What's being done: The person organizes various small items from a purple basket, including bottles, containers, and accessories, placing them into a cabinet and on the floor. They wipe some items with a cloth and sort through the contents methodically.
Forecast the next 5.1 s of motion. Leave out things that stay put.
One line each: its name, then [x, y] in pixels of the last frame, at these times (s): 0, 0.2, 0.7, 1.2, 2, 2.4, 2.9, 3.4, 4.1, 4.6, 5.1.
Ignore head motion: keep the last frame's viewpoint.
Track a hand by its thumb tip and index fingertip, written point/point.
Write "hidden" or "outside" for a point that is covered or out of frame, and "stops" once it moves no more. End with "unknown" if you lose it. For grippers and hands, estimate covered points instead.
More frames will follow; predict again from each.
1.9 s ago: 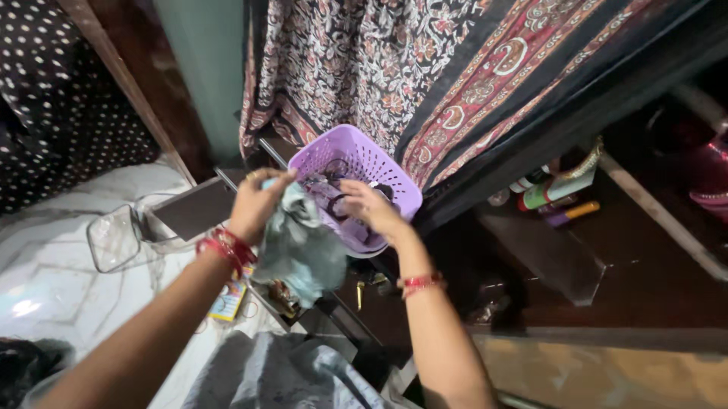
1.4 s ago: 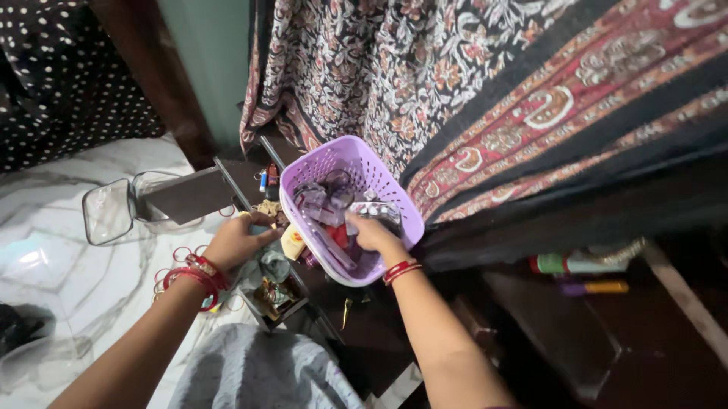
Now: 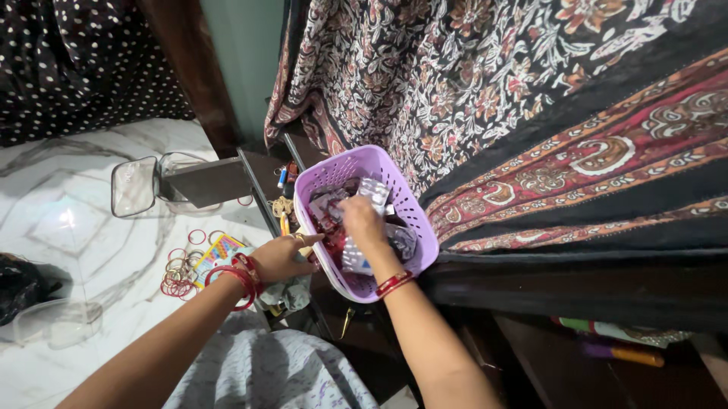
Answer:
purple plastic basket: [366, 222] [366, 222] [366, 222] [366, 222] [350, 223] [316, 224] [185, 242] [37, 309] outside outside [23, 283]
pale blue-green cloth: [279, 293] [277, 299] [270, 294] [263, 277] [226, 296] [195, 311] [127, 337] outside outside outside [38, 399]
white and blue box: [357, 252] [364, 223] [371, 220] [149, 267] stops
left hand: [313, 268]/[323, 233] [314, 271]/[321, 239] [295, 262]/[296, 236] [273, 244]/[270, 234] [240, 264]/[237, 252] [213, 276]/[214, 261] [142, 291]/[132, 274] [86, 380]/[60, 367] outside outside [62, 367]/[49, 350]
right hand: [350, 212]/[343, 206] [329, 247]/[333, 238] [346, 240]/[345, 228] [318, 241]/[337, 223] [324, 247]/[328, 245] [302, 255]/[306, 253] [227, 285]/[221, 285] [163, 323]/[150, 330] [21, 373]/[16, 381] [6, 351]/outside [90, 301]/[88, 304]

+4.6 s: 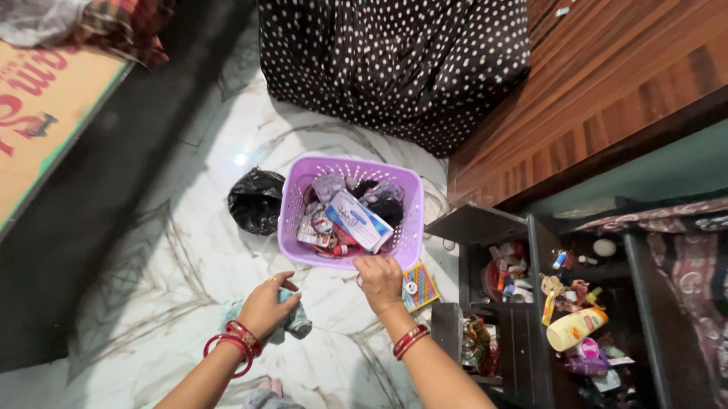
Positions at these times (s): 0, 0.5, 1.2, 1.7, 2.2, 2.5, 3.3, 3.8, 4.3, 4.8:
purple plastic basket: [351, 211] [367, 211] [365, 226] [361, 234] [361, 234] [361, 234] [361, 234] [356, 233] [359, 229] [353, 234]
pale blue-green cloth: [279, 318] [307, 289] [312, 259] [329, 266] [381, 282] [342, 285] [365, 296] [337, 303] stops
clear plastic container: [299, 241] [299, 241] [299, 241] [299, 241] [299, 241] [299, 241] [285, 265] [277, 272] stops
left hand: [298, 294]/[292, 271] [326, 278]/[323, 256] [339, 255]/[335, 244] [354, 254]/[351, 254] [361, 263]/[361, 270] [342, 250]/[361, 259] [292, 272]/[294, 270] [303, 252]/[305, 248] [280, 224]/[285, 207] [289, 225]/[290, 216]
right hand: [363, 267]/[356, 263] [373, 247]/[370, 248] [366, 249]/[363, 247] [343, 286]/[361, 271] [399, 279]/[401, 269] [344, 281]/[359, 266] [362, 304]/[371, 286] [347, 265]/[356, 249] [348, 259]/[348, 257] [345, 264]/[350, 261]

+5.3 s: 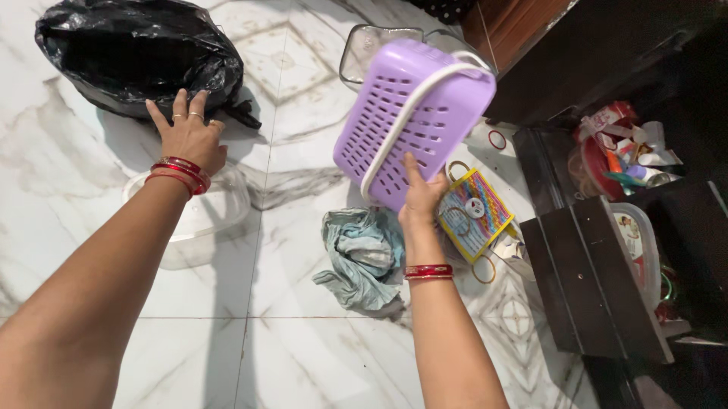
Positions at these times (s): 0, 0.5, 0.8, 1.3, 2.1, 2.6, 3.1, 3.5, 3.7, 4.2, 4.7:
purple plastic basket: [414, 125] [460, 137] [473, 152] [498, 147] [432, 80] [333, 109] [312, 109] [281, 159] [289, 162] [289, 165] [273, 165]
pale blue-green cloth: [361, 258] [361, 258] [361, 258] [361, 258] [361, 258] [361, 258] [361, 258] [361, 258] [361, 258] [365, 271] [428, 116]
clear plastic container: [199, 214] [199, 214] [199, 214] [199, 214] [102, 205] [72, 206] stops
left hand: [220, 149]/[221, 131] [231, 162]/[231, 143] [220, 163]/[224, 144] [236, 174]/[227, 153] [205, 198]/[195, 163] [169, 185]/[168, 167] [159, 103]/[157, 89] [145, 58]/[164, 84] [223, 124]/[204, 128] [245, 125]/[217, 99] [353, 151]/[380, 171]
right hand: [407, 156]/[418, 147] [462, 176]/[460, 165] [477, 194]/[467, 178] [501, 200]/[490, 179] [439, 150]/[420, 125] [370, 167]/[352, 155] [332, 129]/[333, 121] [284, 209]/[272, 192] [294, 229]/[290, 200] [381, 244]/[395, 238] [501, 113]/[472, 98]

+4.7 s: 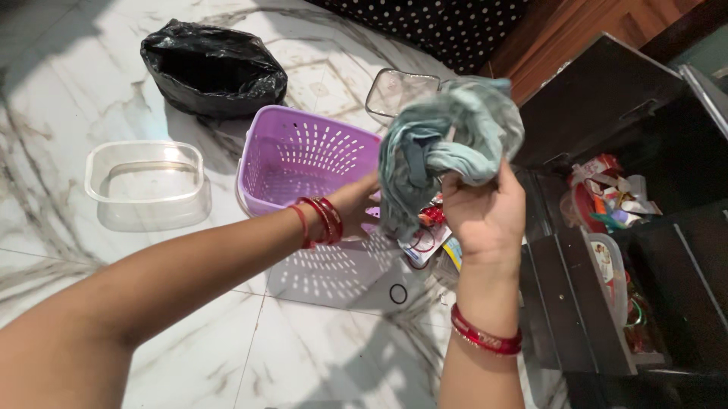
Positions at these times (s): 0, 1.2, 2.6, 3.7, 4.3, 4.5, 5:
purple plastic basket: [309, 170] [328, 192] [329, 203] [327, 200] [325, 199] [324, 189] [326, 185]
pale blue-green cloth: [446, 142] [334, 218] [281, 210] [337, 225] [292, 231] [276, 206] [389, 235]
left hand: [379, 167]/[399, 189] [256, 180]/[258, 141] [269, 169]/[272, 143] [263, 165]/[266, 140] [260, 164]/[263, 142] [255, 167]/[252, 144] [318, 155]/[313, 148]
right hand: [505, 147]/[483, 133] [332, 194]/[348, 189] [306, 246]/[289, 235] [316, 223]/[335, 221] [283, 227]/[286, 233] [282, 184]/[275, 194] [419, 208]/[395, 207]

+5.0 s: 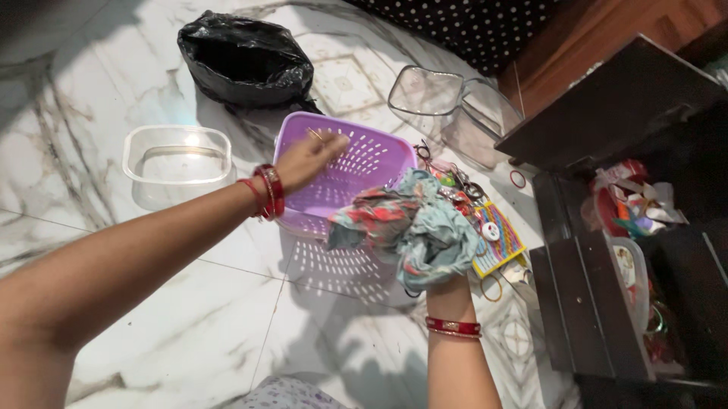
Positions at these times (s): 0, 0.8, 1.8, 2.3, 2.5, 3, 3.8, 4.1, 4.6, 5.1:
purple plastic basket: [345, 176] [345, 176] [355, 179] [356, 175] [348, 177] [363, 182] [357, 183] [359, 180] [350, 170] [351, 173]
pale blue-green cloth: [409, 227] [424, 198] [356, 207] [312, 204] [373, 176] [392, 135] [391, 140] [451, 184] [360, 165] [363, 189]
left hand: [340, 144]/[334, 138] [367, 151]/[365, 144] [312, 123]/[326, 116] [305, 118]/[326, 112] [311, 119]/[325, 116] [352, 127]/[359, 122] [348, 127]/[358, 123] [344, 121]/[352, 121] [336, 117]/[342, 110] [336, 116]/[342, 112]
right hand: [439, 202]/[414, 201] [421, 205]/[443, 182] [339, 191]/[343, 191] [306, 210]/[291, 205] [349, 195]/[348, 189] [396, 144]/[396, 148] [410, 153]/[397, 122] [452, 215]/[448, 198] [349, 165]/[347, 163] [354, 180]/[360, 176]

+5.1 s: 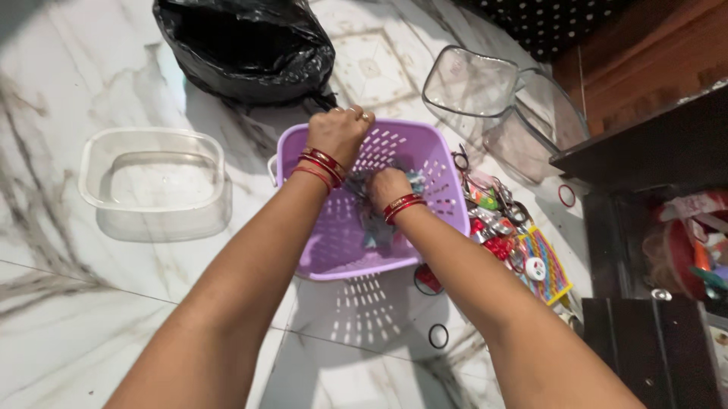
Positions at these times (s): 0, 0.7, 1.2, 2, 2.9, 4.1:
purple plastic basket: [372, 199] [372, 199] [376, 202] [381, 210] [363, 193] [347, 187]
pale blue-green cloth: [381, 204] [333, 246] [389, 223] [328, 254] [505, 263] [405, 230]
left hand: [358, 127]/[365, 122] [360, 121]/[366, 122] [359, 128]/[367, 130] [374, 138]/[379, 138] [367, 236]/[369, 196] [380, 240]/[382, 222]
right hand: [371, 194]/[378, 189] [333, 232]/[323, 228] [388, 210]/[383, 204] [331, 257]/[322, 257] [542, 256]/[544, 239] [404, 203]/[436, 196]

